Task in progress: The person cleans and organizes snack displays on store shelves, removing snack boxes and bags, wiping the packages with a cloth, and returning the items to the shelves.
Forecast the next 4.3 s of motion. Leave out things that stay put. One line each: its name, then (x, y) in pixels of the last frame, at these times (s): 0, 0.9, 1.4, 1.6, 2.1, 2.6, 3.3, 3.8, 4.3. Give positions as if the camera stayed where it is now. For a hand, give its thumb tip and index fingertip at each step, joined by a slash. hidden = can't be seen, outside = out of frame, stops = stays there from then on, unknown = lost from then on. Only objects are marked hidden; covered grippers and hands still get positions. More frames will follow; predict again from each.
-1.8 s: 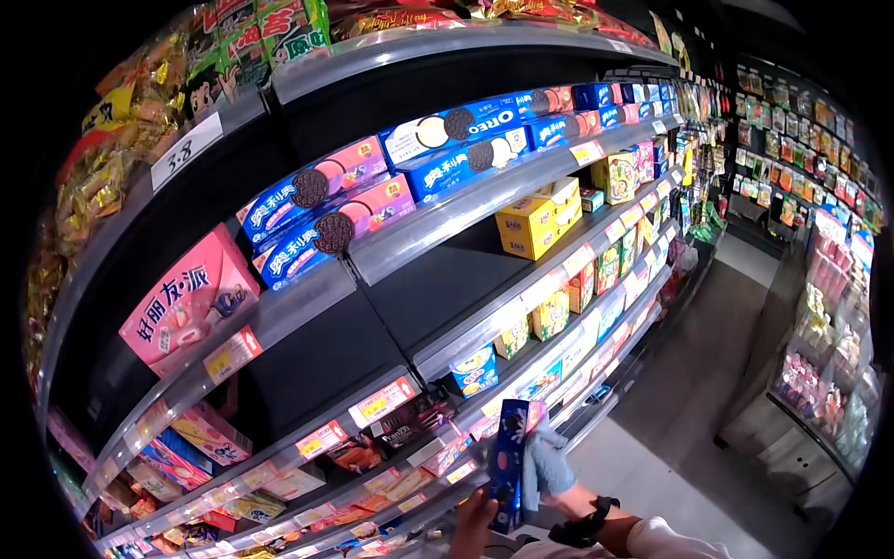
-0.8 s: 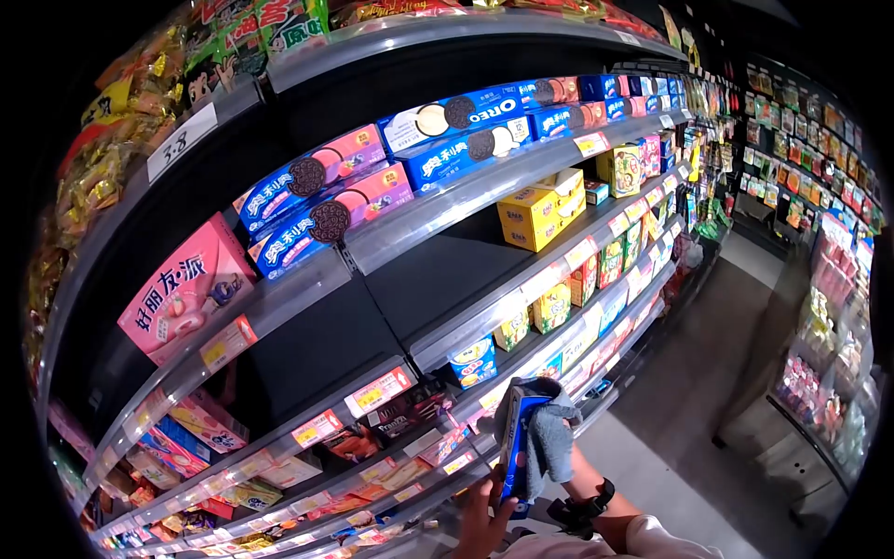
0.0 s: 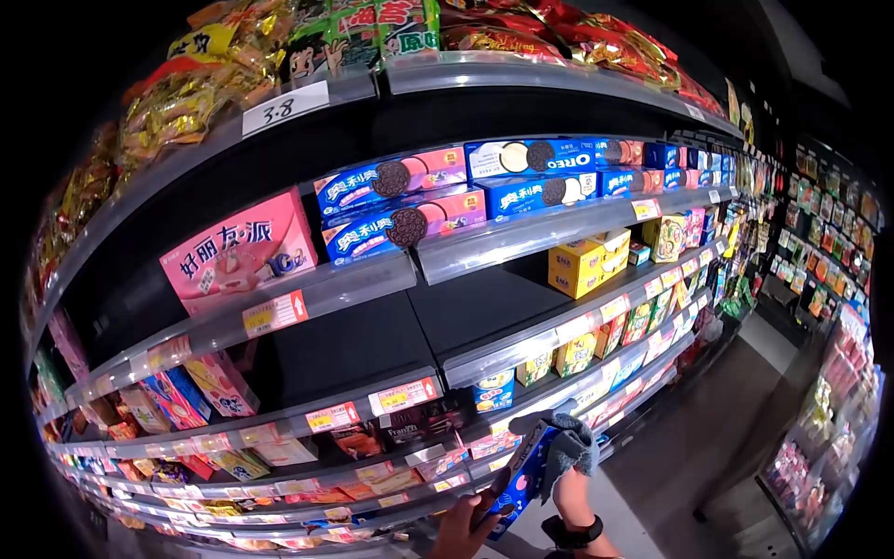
blue and pink Oreo box: (520, 478) (526, 445) (445, 482) (416, 475) (486, 482) (506, 425) (402, 174) (397, 185) (398, 183)
blue-gray cleaning cloth: (566, 447) (526, 487) (495, 518) (497, 510) (536, 499) (522, 500) (490, 524) (512, 528) (533, 505)
left hand: (490, 515)/(479, 501) (502, 508)/(491, 484) (426, 461)/(434, 445) (386, 464)/(367, 447) (508, 502)/(494, 475) (501, 481)/(479, 452) (358, 204)/(352, 159) (372, 194)/(376, 174) (485, 498)/(482, 476)
right hand: (553, 439)/(556, 421) (517, 476)/(520, 464) (474, 515)/(473, 483) (478, 503)/(476, 486) (502, 492)/(489, 484) (498, 499)/(494, 487) (483, 524)/(469, 517) (489, 505)/(477, 498) (529, 492)/(513, 485)

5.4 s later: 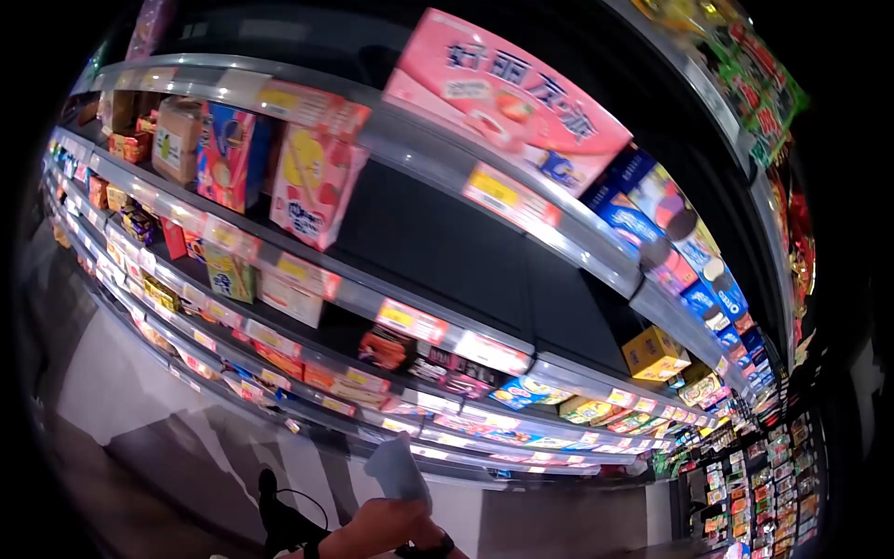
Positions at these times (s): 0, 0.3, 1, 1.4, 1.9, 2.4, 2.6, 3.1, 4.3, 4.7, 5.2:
blue-gray cleaning cloth: (398, 472) (294, 415) (330, 389) (381, 431) (394, 479) (321, 478) (286, 460) (296, 460) (331, 475) (317, 483) (319, 500)
pink strawberry wafer roll box: (314, 186) (314, 186) (314, 186) (313, 187) (337, 251) (286, 402) (276, 391) (280, 419) (295, 457) (281, 460) (272, 476)
left hand: (411, 521)/(413, 513) (305, 478)/(311, 471) (254, 223)/(252, 194) (303, 176)/(298, 140) (300, 248)/(304, 216) (270, 394)/(273, 359) (260, 389)/(266, 343) (256, 468)/(273, 398) (274, 505)/(281, 414) (278, 503)/(264, 407) (269, 522)/(263, 418)
right hand: (380, 475)/(383, 460) (291, 428)/(300, 408) (299, 373)/(345, 358) (354, 407)/(409, 399) (368, 451)/(402, 438) (306, 431)/(323, 415) (262, 426)/(293, 401) (260, 431)/(297, 407) (314, 443)/(340, 423) (316, 450)/(323, 434) (306, 486)/(324, 465)

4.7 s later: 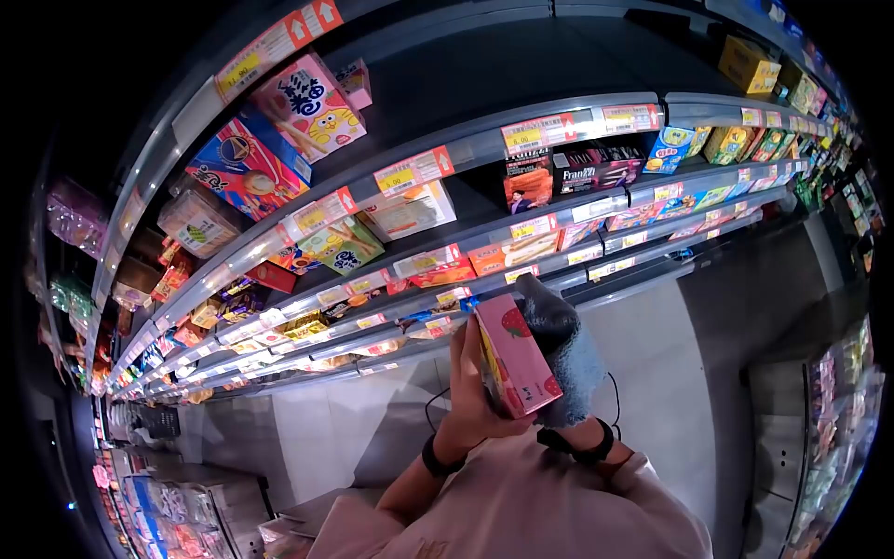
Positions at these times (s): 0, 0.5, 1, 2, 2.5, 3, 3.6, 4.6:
blue-gray cleaning cloth: (563, 352) (573, 369) (511, 374) (532, 353) (571, 351) (560, 347) (576, 329) (626, 346)
pink strawberry wafer roll box: (514, 356) (516, 378) (447, 333) (437, 267) (413, 77) stops
left hand: (536, 402)/(469, 316) (538, 428)/(473, 328) (448, 358)/(433, 312) (377, 246)/(337, 224) (380, 72)/(360, 68) (419, 167)/(376, 143) (587, 365)/(578, 356) (627, 244)/(628, 230)
right hand: (544, 318)/(538, 298) (554, 363)/(556, 329) (478, 402)/(472, 366) (526, 348)/(519, 323) (565, 343)/(559, 345) (582, 322)/(554, 318) (589, 326)/(575, 319) (627, 337)/(632, 331)

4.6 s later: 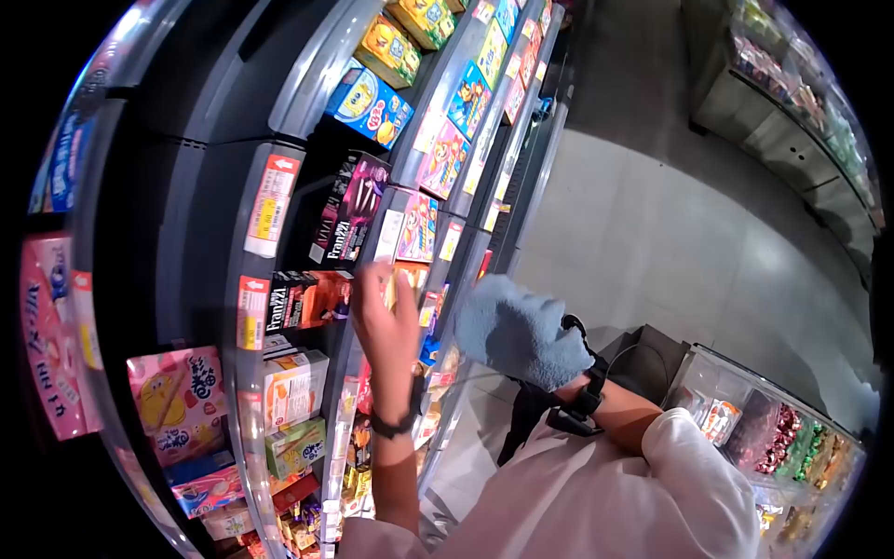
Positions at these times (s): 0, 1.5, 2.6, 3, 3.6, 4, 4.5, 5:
blue-gray cleaning cloth: (517, 333) (533, 324) (517, 361) (494, 384) (541, 372) (535, 388) (528, 377) (548, 347)
black and orange Franzzi box: (310, 299) (317, 310) (446, 343) (379, 351) (445, 346) (438, 345) (520, 439) (340, 365)
left hand: (402, 277)/(390, 265) (329, 323)/(308, 309) (470, 380)/(429, 339) (346, 371)/(381, 323) (385, 343)/(415, 307) (417, 374)/(446, 322) (533, 408)/(482, 362) (386, 372)/(310, 374)
right hand: (508, 325)/(509, 312) (500, 326)/(498, 304) (506, 417)/(482, 381) (468, 408)/(454, 379) (495, 404)/(487, 365) (504, 407)/(483, 384) (499, 368)/(495, 343) (532, 352)/(534, 329)

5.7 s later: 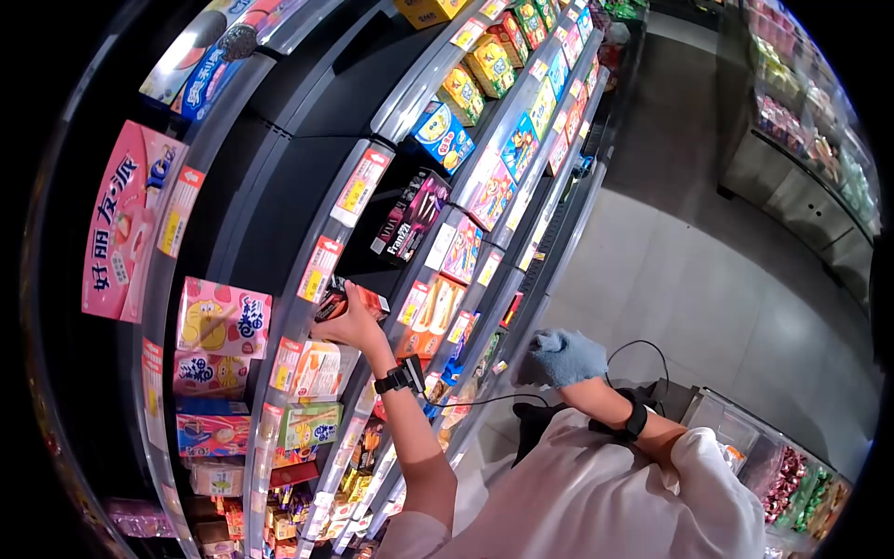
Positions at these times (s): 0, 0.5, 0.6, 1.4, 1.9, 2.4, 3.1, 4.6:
blue-gray cleaning cloth: (562, 358) (581, 314) (582, 304) (508, 192) (537, 152) (569, 107) (527, 120) (509, 145)
black and orange Franzzi box: (352, 302) (353, 301) (352, 305) (365, 315) stops
blue cartoon fish biscuit box: (443, 137) (443, 137) (443, 137) (443, 137) (443, 137) (458, 129) (494, 129) (501, 184)
left hand: (349, 280)/(316, 311) (346, 273)/(320, 312) (345, 278)/(319, 316) (445, 218)/(426, 207) (436, 125)/(418, 131) (464, 129)/(439, 125) (508, 122)/(451, 126) (465, 160)/(432, 151)
right hand: (533, 350)/(535, 344) (558, 322)/(554, 318) (560, 313)/(556, 308) (490, 197)/(487, 192) (524, 155)/(519, 144) (557, 107)/(553, 111) (500, 119)/(493, 116) (497, 199)/(484, 166)

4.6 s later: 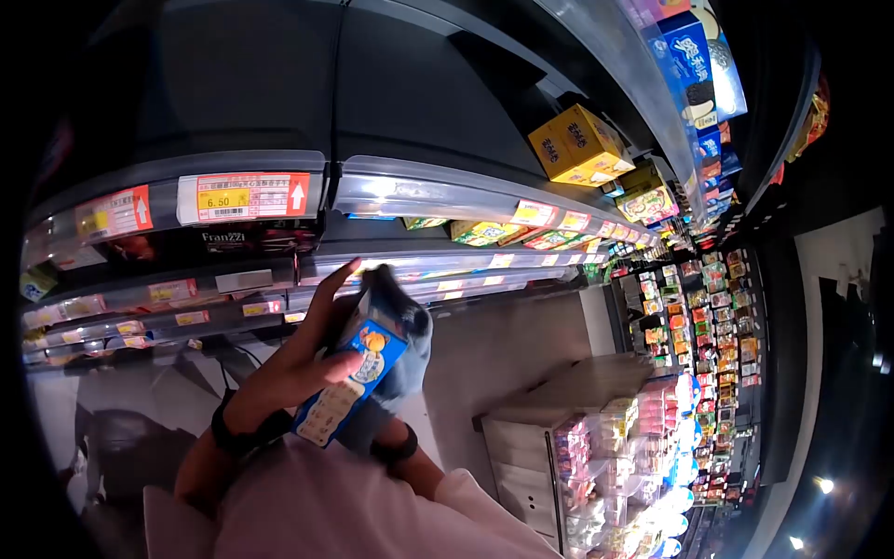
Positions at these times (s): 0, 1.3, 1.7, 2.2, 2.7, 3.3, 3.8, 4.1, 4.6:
blue-gray cleaning cloth: (401, 342) (393, 372) (410, 368) (423, 396) (423, 391) (409, 392) (409, 385) (414, 380) (455, 363)
blue cartoon fish biscuit box: (349, 380) (378, 307) (390, 302) (402, 228) (392, 227) (390, 221) (393, 222) hidden hidden
left hand: (354, 351)/(349, 262) (375, 300)/(341, 240) (396, 284)/(392, 243) (405, 222)/(387, 214) (390, 208)/(378, 197) (375, 199)/(375, 199) (387, 201)/(380, 198) (401, 243)/(395, 213) (484, 259)/(497, 223)
right hand: (330, 367)/(361, 317) (406, 354)/(400, 326) (439, 357)/(417, 337) (455, 383)/(418, 361) (455, 380)/(417, 357) (448, 381)/(408, 362) (446, 372)/(409, 358) (443, 365)/(413, 351) (484, 346)/(458, 334)

